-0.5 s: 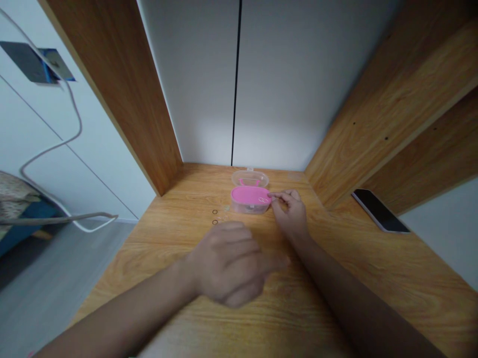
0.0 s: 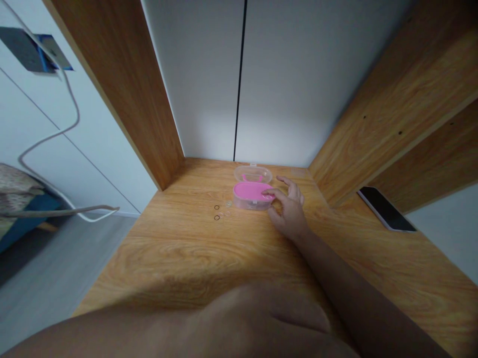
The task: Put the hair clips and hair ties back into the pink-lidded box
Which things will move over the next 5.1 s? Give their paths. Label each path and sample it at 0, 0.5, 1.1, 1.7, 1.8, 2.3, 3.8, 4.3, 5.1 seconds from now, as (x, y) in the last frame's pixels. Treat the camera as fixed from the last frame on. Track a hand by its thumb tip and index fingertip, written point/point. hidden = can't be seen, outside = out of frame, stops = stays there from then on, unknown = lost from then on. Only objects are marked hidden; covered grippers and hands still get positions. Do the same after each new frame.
small pale green hair tie: (226, 214) hidden hidden hidden hidden (229, 206) (248, 221) (247, 221) (247, 217)
left hand: (251, 241)/(257, 217) (228, 201)/(229, 203) (215, 207)/(218, 206) (228, 208)/(232, 202) (229, 208)/(231, 204) (229, 206)/(229, 207) (249, 223)/(240, 222) (248, 222)/(238, 222) (246, 220)/(237, 219)
right hand: (270, 204)/(264, 194) (271, 205)/(265, 194) (275, 208)/(272, 192) (273, 209)/(268, 196) (274, 209)/(269, 196) (273, 209)/(267, 201) (254, 224)/(251, 221) stops

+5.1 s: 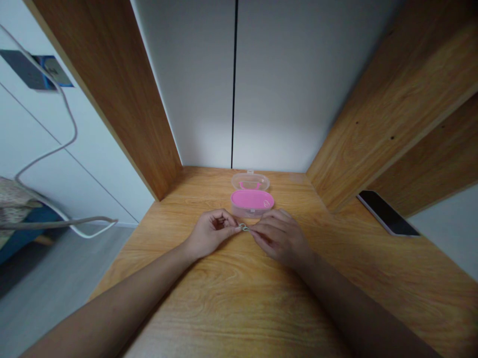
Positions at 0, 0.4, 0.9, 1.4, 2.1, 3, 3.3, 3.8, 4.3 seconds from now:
small pale green hair tie: (243, 227) (237, 216) (245, 226) (244, 229) (246, 232) (261, 204) stops
left hand: (243, 230)/(234, 229) (239, 220)/(228, 221) (244, 230)/(233, 228) (244, 232)/(235, 231) (245, 233)/(238, 231) (225, 211)/(223, 210) (221, 210)/(221, 208) (222, 226)/(227, 223) (219, 224)/(218, 223)
right hand: (253, 232)/(251, 231) (260, 221)/(257, 218) (253, 230)/(251, 228) (251, 232)/(248, 231) (250, 234)/(247, 231) (262, 206)/(263, 202) (265, 208)/(261, 201) (272, 210)/(266, 204) (272, 210)/(266, 205)

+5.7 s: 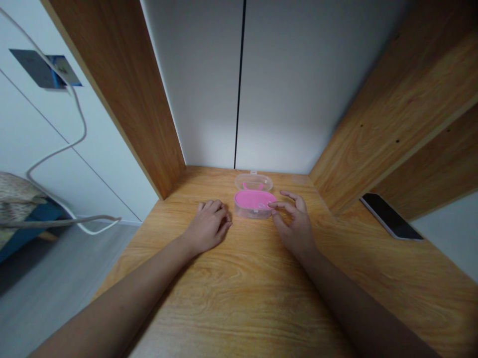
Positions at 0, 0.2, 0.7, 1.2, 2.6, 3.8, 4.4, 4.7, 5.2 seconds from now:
small pale pink hair tie: (229, 218) (230, 220) (248, 233) (249, 232) (249, 227) (248, 221) (247, 229) stops
left hand: (230, 223)/(228, 222) (231, 220)/(230, 222) (245, 236)/(244, 235) (246, 235)/(247, 234) (244, 229)/(243, 230) (243, 225)/(243, 226) (245, 232)/(245, 232) stops
right hand: (275, 211)/(270, 206) (276, 212)/(270, 206) (252, 235)/(251, 234) (254, 235)/(252, 234) (256, 228)/(255, 228) (253, 223)/(251, 226) (250, 230)/(249, 232) (250, 233)/(248, 228) (251, 235)/(246, 232)

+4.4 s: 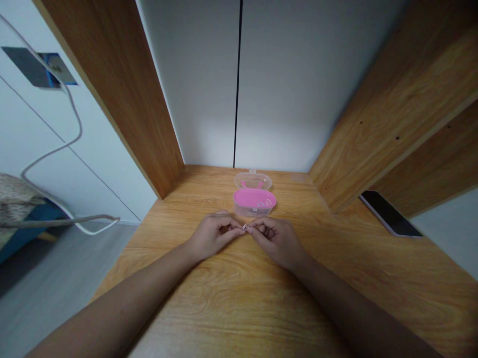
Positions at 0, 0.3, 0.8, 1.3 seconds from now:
small pale pink hair tie: (246, 228) (244, 228) (245, 231) (268, 201)
left hand: (244, 231)/(244, 231) (244, 232)/(242, 233) (242, 230)/(243, 233) (228, 212)/(232, 215)
right hand: (249, 229)/(248, 231) (249, 231)/(246, 227) (249, 234)/(245, 231) (269, 202)/(269, 198)

